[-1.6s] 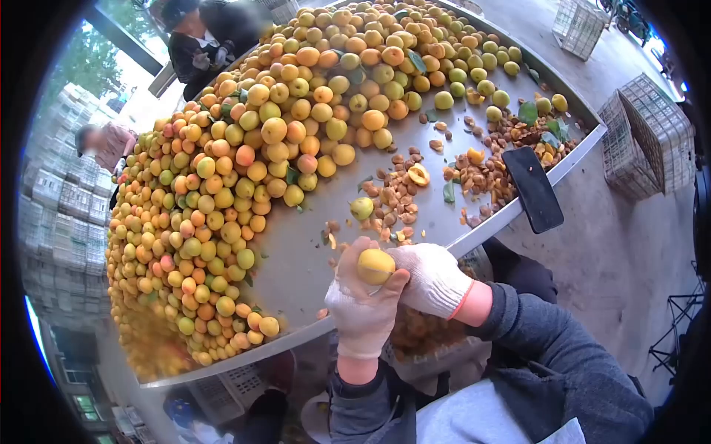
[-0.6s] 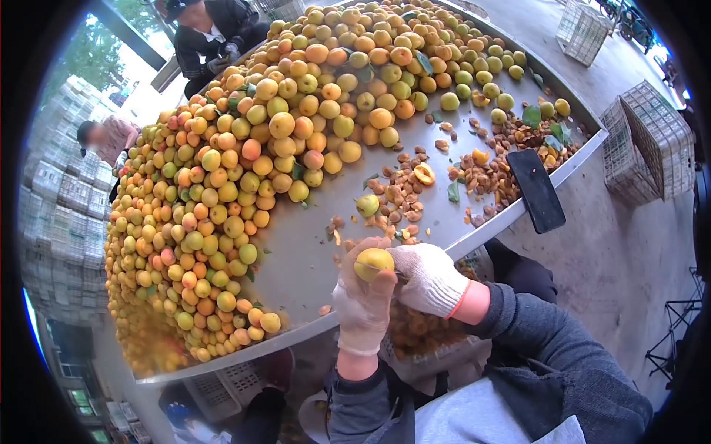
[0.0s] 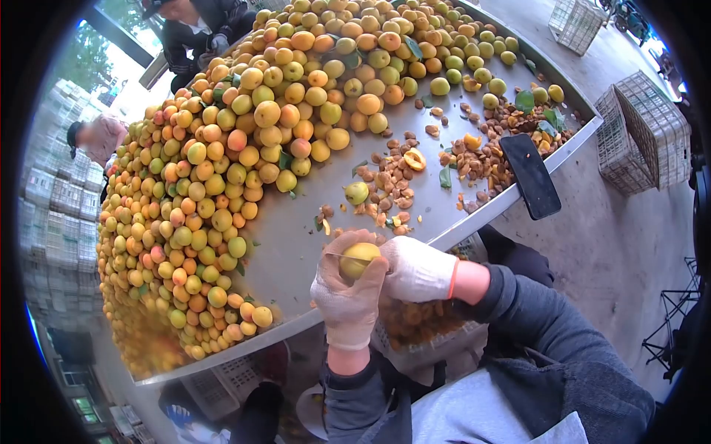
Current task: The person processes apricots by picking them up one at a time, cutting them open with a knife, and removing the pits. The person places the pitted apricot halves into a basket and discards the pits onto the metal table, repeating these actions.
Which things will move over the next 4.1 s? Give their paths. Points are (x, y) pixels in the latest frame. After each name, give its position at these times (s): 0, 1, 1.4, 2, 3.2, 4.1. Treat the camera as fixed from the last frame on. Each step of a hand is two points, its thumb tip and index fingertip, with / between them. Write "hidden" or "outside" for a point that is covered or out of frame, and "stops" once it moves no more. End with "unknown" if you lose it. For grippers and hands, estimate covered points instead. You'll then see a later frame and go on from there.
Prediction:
curved knife with red handle end: (372, 263) (492, 179) (460, 180) (470, 152) (497, 148) (552, 134)
yellow-green apricot: (359, 261) (396, 246) (403, 253) (346, 238) (406, 220) hidden
left hand: (386, 259)/(354, 233) (381, 235)/(392, 223) (395, 237)/(397, 229) (354, 232)/(347, 217) (419, 231)/(397, 210) (385, 134)/(381, 118)
right hand: (378, 282)/(369, 275) (438, 170)/(429, 159) (406, 186)/(399, 179) (428, 153)/(420, 142) (477, 145)/(468, 143) (536, 120)/(522, 124)

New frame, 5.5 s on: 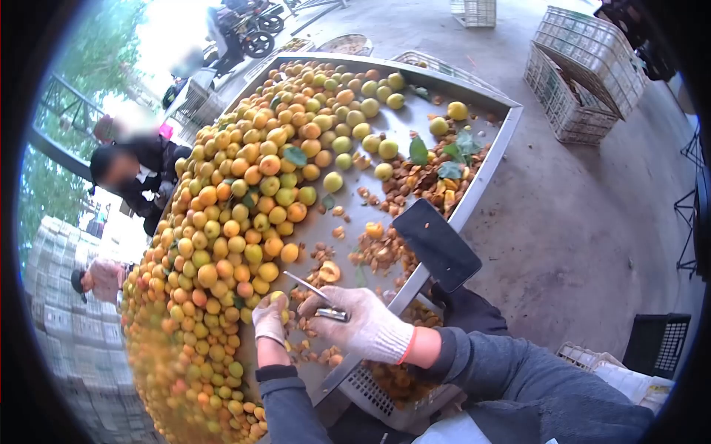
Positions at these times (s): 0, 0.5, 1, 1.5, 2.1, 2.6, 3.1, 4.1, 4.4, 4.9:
curved knife with red handle end: (330, 304) (370, 270) (380, 272) (323, 331) (308, 370) (311, 373) (314, 374) (303, 346) (312, 314) (312, 333)
orange apricot: hidden hidden (291, 250) (264, 340) (276, 365) (282, 373) (281, 377) (284, 374) (301, 376) (327, 374)
left hand: (289, 296)/(281, 292) (240, 218)/(243, 213) (295, 257)/(286, 245) (255, 352)/(257, 328) (253, 368)/(268, 348) (258, 378)/(269, 356) (295, 380)/(273, 363) (259, 379)/(272, 354) (276, 373)/(296, 356) (304, 361)/(322, 354)
right hand: (315, 323)/(308, 313) (343, 294)/(333, 283) (341, 293)/(332, 282) (304, 353)/(299, 348) (307, 382)/(295, 368) (310, 381)/(295, 370) (309, 384)/(298, 374) (290, 366)/(288, 358) (287, 329)/(281, 320) (282, 345)/(275, 337)

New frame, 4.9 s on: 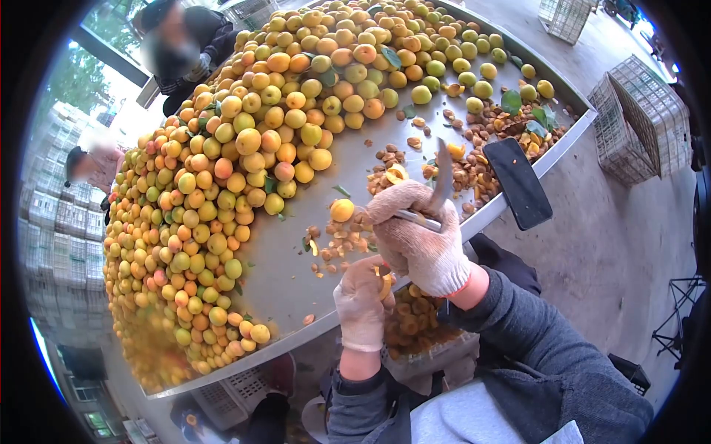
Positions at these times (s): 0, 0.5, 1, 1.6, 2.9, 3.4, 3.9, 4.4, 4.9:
curved knife with red handle end: (434, 206) (442, 179) (477, 164) (513, 150) (390, 260) (366, 276) (369, 280) (368, 279) (363, 285)
orange apricot: (383, 284) (350, 265) (288, 268) (403, 242) hidden hidden hidden hidden hidden
small orange apricot: (342, 210) (342, 210) (342, 210) (342, 210) (319, 256) (330, 264) (341, 271) (342, 271) (335, 277)
left hand: (362, 261)/(381, 258) (363, 269)/(357, 247) (302, 257)/(289, 245) (408, 244)/(399, 228) (305, 262)/(321, 233) (324, 273)/(326, 247) (355, 283)/(343, 253) (363, 283)/(332, 251) (351, 286)/(326, 252)
right hand: (379, 218)/(375, 204) (408, 176)/(407, 162) (443, 161)/(437, 146) (488, 146)/(481, 135) (380, 272)/(373, 267) (362, 288)/(353, 271) (360, 289)/(343, 278) (359, 289)/(346, 273) (362, 304)/(351, 304)

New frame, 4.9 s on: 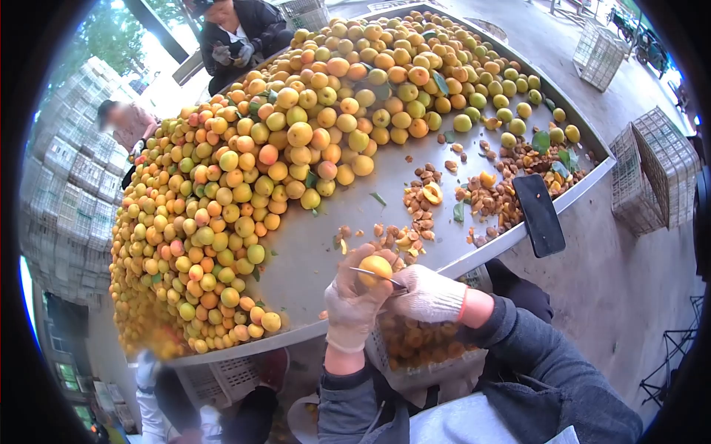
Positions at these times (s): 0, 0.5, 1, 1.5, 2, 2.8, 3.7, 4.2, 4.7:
curved knife with red handle end: (396, 284) (418, 246) (413, 236) (479, 205) (487, 231) (457, 214) (401, 258) (464, 197) (489, 179)
small orange apricot: (374, 271) (385, 280) (343, 269) (394, 276) (409, 272) (403, 272) (391, 261) (450, 190) hidden
left hand: (390, 280)/(369, 247) (411, 282)/(392, 259) (319, 263)/(340, 249) (376, 264)/(395, 263) (398, 256)/(415, 266) (389, 257)/(402, 269) (376, 254)/(382, 241) (372, 255)/(370, 244) (396, 215)/(391, 212)
right hand: (392, 301)/(381, 300) (390, 268)/(390, 251) (382, 255)/(380, 244) (441, 203)/(438, 189) (436, 230)/(435, 214) (422, 209)/(418, 198) (396, 267)/(391, 248) (445, 208)/(447, 182) (462, 188)/(456, 173)

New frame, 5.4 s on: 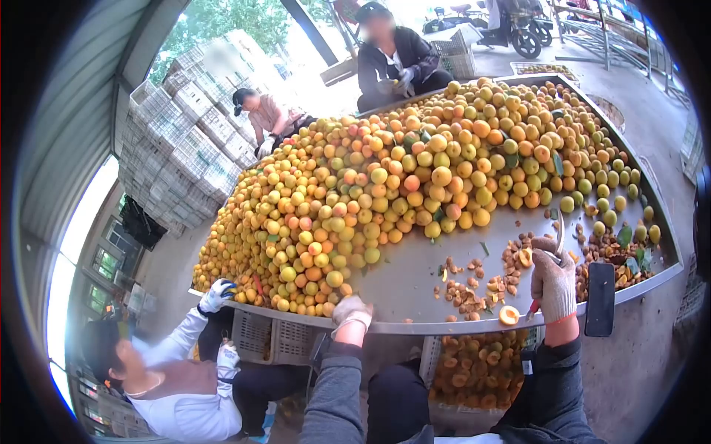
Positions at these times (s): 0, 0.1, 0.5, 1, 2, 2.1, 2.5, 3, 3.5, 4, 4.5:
curved knife with red handle end: (557, 255) (556, 253) (524, 262) (502, 277) (470, 304) stops
yellow-orange apricot: (391, 285) (396, 281) (416, 263) (443, 271) (454, 282) (462, 288) (461, 289) (460, 291) (464, 289) stops
left hand: (371, 304)/(356, 304) (373, 307)/(359, 306) (421, 266)/(415, 256) (436, 272)/(444, 260) (460, 292)/(456, 272) (468, 297)/(460, 275) (471, 295)/(461, 276) (470, 298)/(462, 279) (473, 297)/(469, 280) (473, 304)/(470, 280) (483, 308)/(468, 281)
right hand: (539, 255)/(532, 246) (537, 254)/(529, 246) (507, 267)/(504, 259) (479, 292)/(477, 286) (466, 309)/(463, 302) (468, 309)/(465, 303) (464, 309)/(462, 302) (462, 316)/(457, 307) (459, 313)/(459, 299) (459, 314)/(460, 304) (455, 316)/(457, 309)

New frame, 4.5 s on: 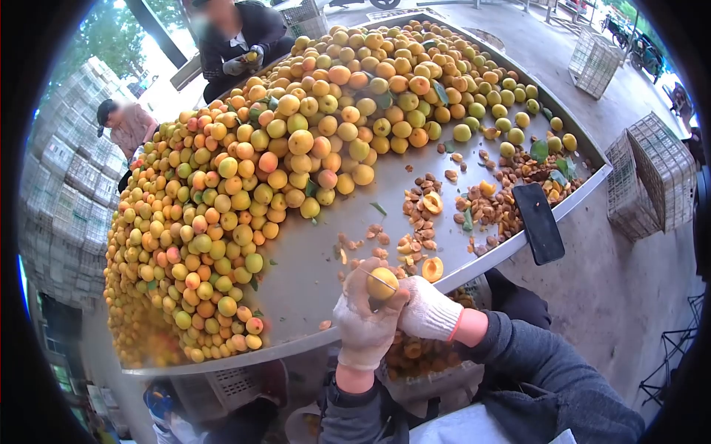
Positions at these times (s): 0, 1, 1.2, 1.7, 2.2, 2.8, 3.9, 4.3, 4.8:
curved knife with red handle end: (396, 290) (408, 294) (408, 278) (418, 264) (399, 279) (496, 235) (466, 215) (465, 215) (482, 203)
yellow-orange apricot: (382, 283) (330, 275) (365, 274) (390, 276) (382, 284) (415, 290) (403, 288) (406, 293) (373, 272)
left hand: (411, 291)/(376, 264) (340, 283)/(331, 256) (362, 278)/(365, 257) (388, 281)/(390, 266) (378, 286)/(383, 267) (395, 273)/(416, 271) (387, 265)/(410, 258) (384, 265)/(406, 261) (367, 260)/(376, 249)
right hand: (378, 309)/(376, 298) (398, 302)/(390, 301) (392, 294)/(386, 264) (400, 271)/(399, 256) (397, 280)/(384, 268) (450, 226)/(448, 209) (441, 207)/(439, 193) (433, 214)/(431, 202) (440, 200)/(441, 185)

